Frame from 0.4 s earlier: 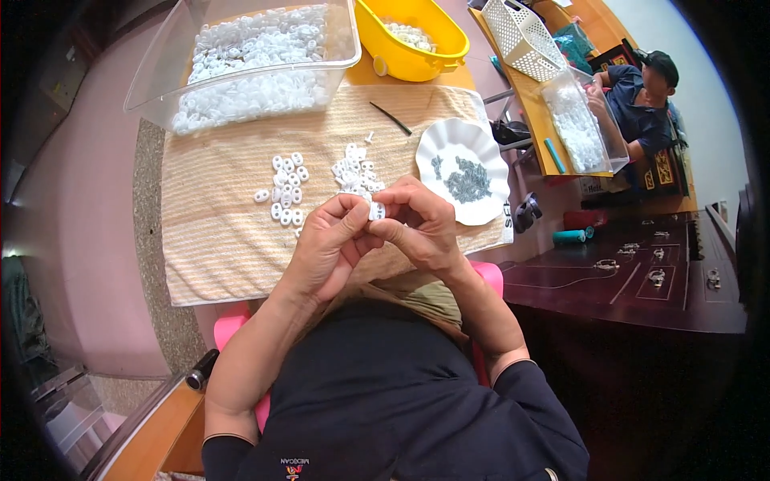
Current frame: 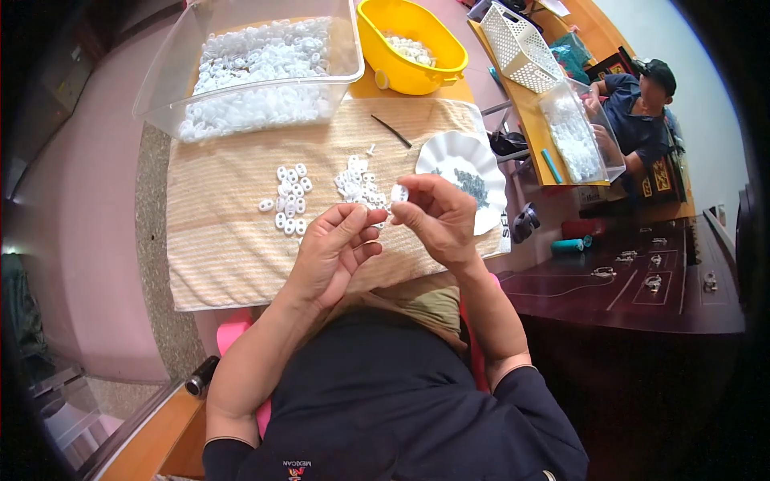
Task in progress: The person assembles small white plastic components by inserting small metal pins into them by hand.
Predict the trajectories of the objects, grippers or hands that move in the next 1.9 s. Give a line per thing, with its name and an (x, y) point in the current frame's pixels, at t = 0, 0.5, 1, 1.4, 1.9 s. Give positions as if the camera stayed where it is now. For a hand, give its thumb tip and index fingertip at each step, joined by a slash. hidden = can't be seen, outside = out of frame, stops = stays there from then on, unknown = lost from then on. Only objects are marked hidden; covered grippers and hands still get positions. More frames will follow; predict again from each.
small white plastic component: (399, 194) (472, 88) hidden hidden hidden
left hand: (358, 211)/(367, 212) (349, 209)/(351, 207) (321, 191)/(323, 191) (319, 187)/(319, 185) (316, 185)/(317, 184)
right hand: (397, 209)/(399, 185) (464, 90)/(472, 78) (414, 139)/(413, 121) (384, 238)/(380, 227) (385, 244)/(380, 232)

